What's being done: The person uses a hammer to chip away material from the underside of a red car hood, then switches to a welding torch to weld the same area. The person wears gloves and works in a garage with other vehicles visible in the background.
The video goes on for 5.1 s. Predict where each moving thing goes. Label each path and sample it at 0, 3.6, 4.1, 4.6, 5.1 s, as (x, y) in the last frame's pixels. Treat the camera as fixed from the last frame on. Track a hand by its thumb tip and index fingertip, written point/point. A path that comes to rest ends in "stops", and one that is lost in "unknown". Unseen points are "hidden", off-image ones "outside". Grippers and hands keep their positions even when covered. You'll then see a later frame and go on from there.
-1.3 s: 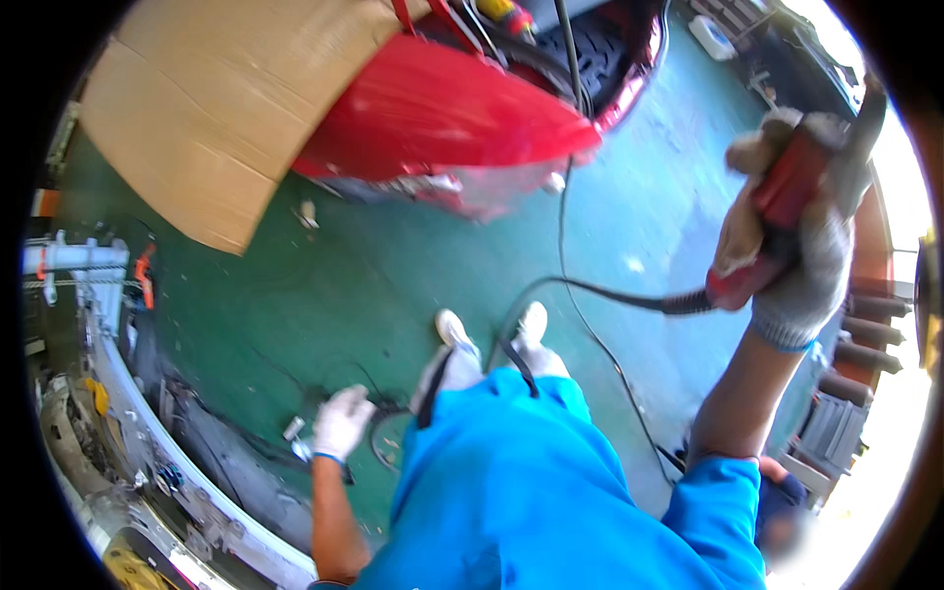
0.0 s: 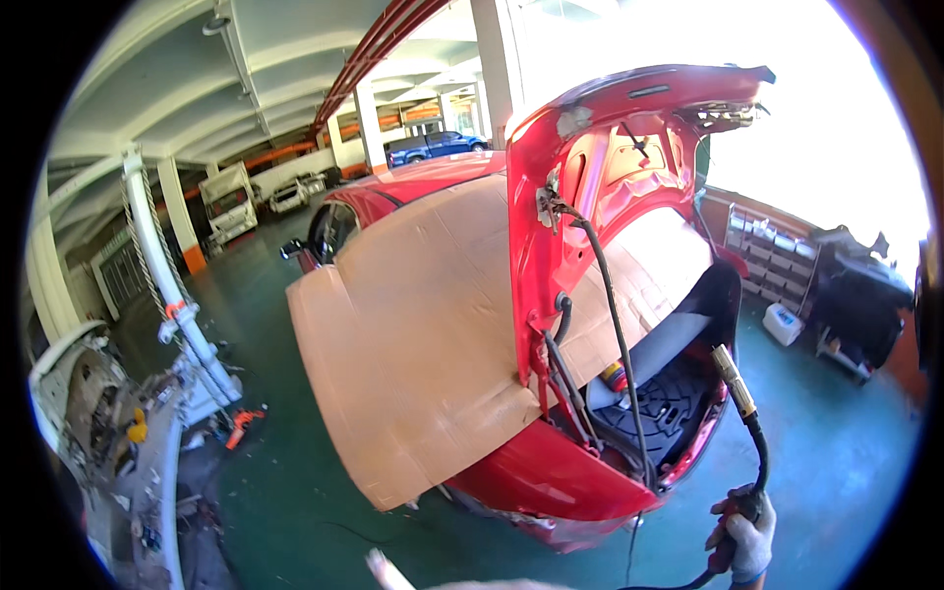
MIG welding torch with red and black handle: (758, 479) hidden hidden hidden (615, 328)
left hand: (419, 561)/(511, 512) (638, 385)/(618, 331) (620, 408)/(615, 351) (652, 420)/(660, 375) (652, 354)/(647, 303)

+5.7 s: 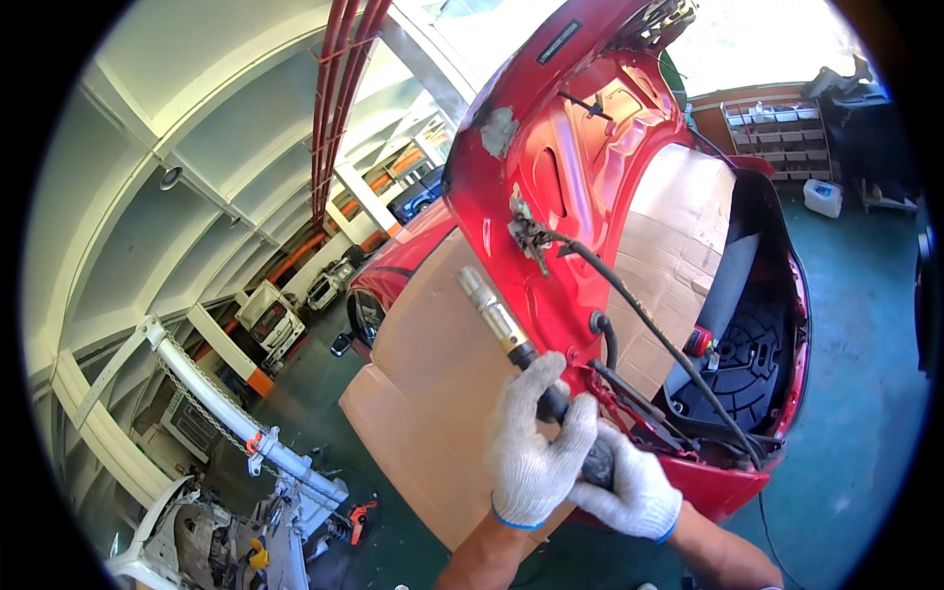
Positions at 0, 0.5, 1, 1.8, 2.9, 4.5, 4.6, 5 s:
MIG welding torch with red and black handle: (546, 388) (550, 397) (548, 321) (535, 310) (541, 301) (551, 309) (551, 311) (548, 297)
left hand: (577, 400)/(556, 363) (588, 386)/(558, 351) (587, 301)/(504, 282) (565, 299)/(490, 278) (572, 306)/(494, 281) (578, 316)/(498, 291) (580, 319)/(501, 294) (577, 306)/(496, 280)
right hand: (569, 496)/(591, 425) (588, 490)/(592, 425) (573, 428)/(578, 359) (535, 405)/(543, 366) (566, 379)/(544, 357) (549, 413)/(555, 374) (553, 412)/(556, 377) (572, 377)/(550, 366)

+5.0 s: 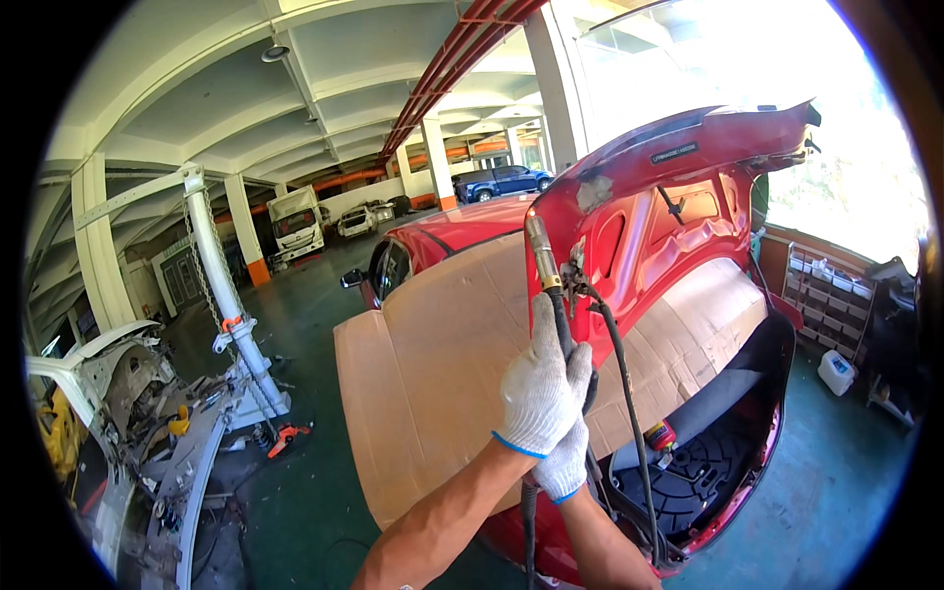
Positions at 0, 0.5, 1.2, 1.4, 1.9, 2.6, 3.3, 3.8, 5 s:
MIG welding torch with red and black handle: (565, 333) (565, 330) (562, 330) (563, 330) (563, 339) (486, 431) (555, 444) (519, 374) (496, 338)
left hand: (584, 352)/(535, 301) (584, 347)/(534, 297) (580, 348)/(533, 296) (582, 347)/(534, 296) (585, 354)/(539, 303) (494, 380)/(498, 367) (571, 455)/(538, 402) (556, 369)/(525, 325) (534, 329)/(512, 298)
right hand: (550, 404)/(537, 387) (516, 417)/(541, 385) stops

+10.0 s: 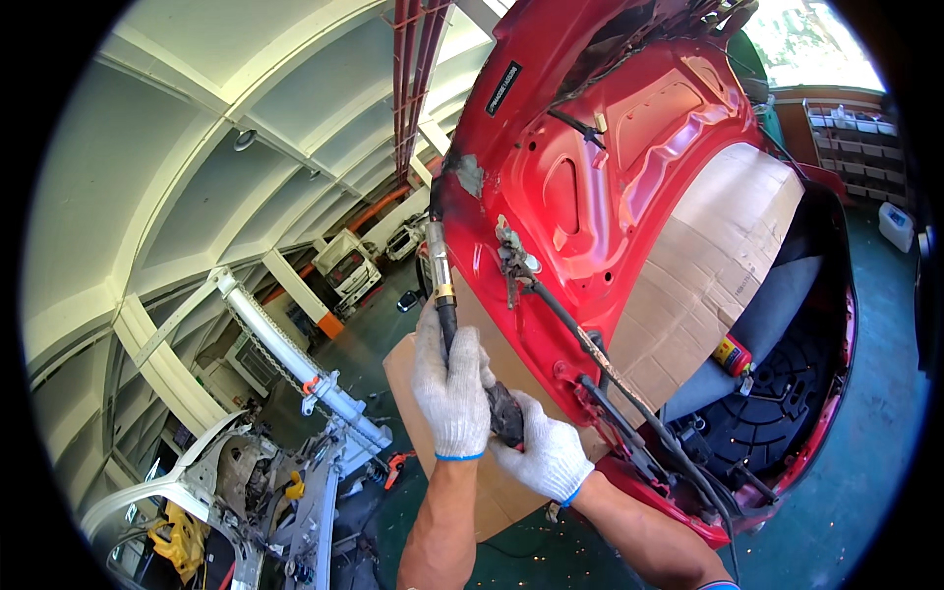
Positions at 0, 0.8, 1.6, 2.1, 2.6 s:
MIG welding torch with red and black handle: (451, 344) (451, 342) (482, 424) (497, 434) (506, 466)
left hand: (467, 326)/(451, 305) (466, 326)/(448, 300) (501, 414)/(477, 380) (521, 431)/(483, 392) (530, 483)/(506, 444)
right hand: (497, 443)/(514, 394) (495, 441)/(514, 397) (520, 514)/(548, 451) (531, 527)/(559, 466) (541, 545)/(564, 483)

